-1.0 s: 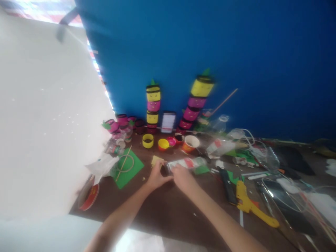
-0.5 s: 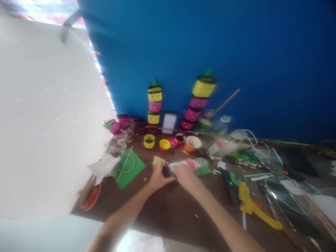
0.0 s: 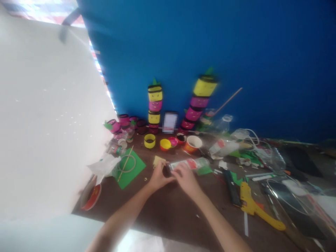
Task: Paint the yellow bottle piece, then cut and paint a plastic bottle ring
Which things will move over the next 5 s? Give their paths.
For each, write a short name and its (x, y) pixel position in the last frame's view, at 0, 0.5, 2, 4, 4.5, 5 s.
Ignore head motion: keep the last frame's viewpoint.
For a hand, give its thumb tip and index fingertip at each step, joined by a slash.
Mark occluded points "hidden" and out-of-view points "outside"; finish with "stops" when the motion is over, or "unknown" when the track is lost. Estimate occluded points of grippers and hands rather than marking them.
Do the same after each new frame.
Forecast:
white and red bottle label: (187, 164) (189, 163) (188, 162) (247, 160) (219, 175) (195, 191)
left hand: (175, 178)/(166, 167) (175, 178)/(166, 167) (176, 180)/(171, 166) (177, 185)/(171, 170) (176, 178)/(172, 160) (190, 189)/(179, 193)
right hand: (174, 170)/(175, 173) (177, 167)/(176, 169) (177, 166)/(178, 170) (265, 158)/(258, 157) (229, 173)/(221, 176) (198, 190)/(191, 187)

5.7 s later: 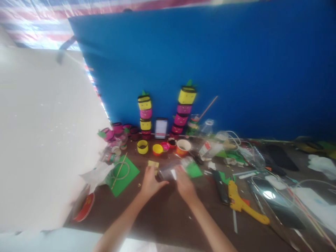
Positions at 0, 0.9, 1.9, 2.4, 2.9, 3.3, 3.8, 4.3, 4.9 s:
white and red bottle label: (175, 174) (220, 161) (208, 170) (165, 171) (171, 172) (164, 172) (236, 167) (171, 170) (169, 170)
left hand: (167, 182)/(157, 164) (162, 181)/(159, 167) (165, 184)/(159, 164) (167, 185)/(160, 164) (167, 184)/(164, 173) (166, 183)/(160, 169) (166, 185)/(162, 168) (166, 184)/(167, 172) (166, 185)/(168, 176)
right hand: (177, 175)/(173, 170) (216, 163)/(212, 161) (207, 171)/(201, 168) (172, 175)/(163, 172) (182, 178)/(177, 170) (160, 172)/(162, 173) (240, 173)/(238, 168) (167, 182)/(165, 175) (172, 174)/(171, 171)

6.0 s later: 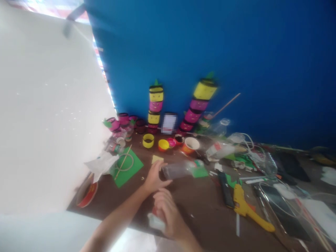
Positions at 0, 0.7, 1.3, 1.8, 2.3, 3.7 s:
clear plastic bottle: (182, 169) (180, 167) (178, 167) (177, 165) (185, 175) (189, 171)
white and red bottle label: (156, 219) (171, 176) (172, 180) (189, 178) (193, 184) (197, 209)
left hand: (170, 180)/(164, 162) (170, 181)/(167, 165) (169, 180)/(165, 164) (165, 174)/(164, 160) (170, 181)/(170, 166) (196, 197)/(199, 201)
right hand: (160, 209)/(156, 209) (172, 174)/(173, 179) (171, 175)/(173, 182) (187, 175)/(188, 177) (191, 180)/(193, 181) (213, 211)/(208, 205)

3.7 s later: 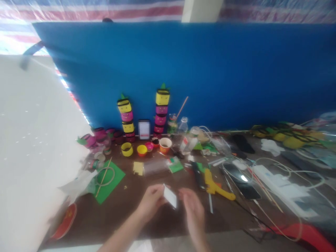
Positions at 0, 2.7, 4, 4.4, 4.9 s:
black and yellow utility knife: (198, 176) hidden (174, 184) (173, 183) (168, 176)
left hand: (165, 186)/(171, 190) (146, 177)/(146, 165) (151, 181)/(147, 167) (150, 180)/(146, 165) (149, 176)/(145, 163)

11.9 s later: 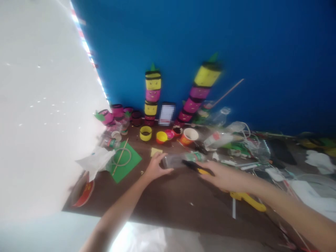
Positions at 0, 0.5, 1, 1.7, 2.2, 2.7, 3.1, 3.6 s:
black and yellow utility knife: hidden (200, 164) (201, 169) (196, 176) (200, 174) (201, 178) (202, 181) (195, 182)

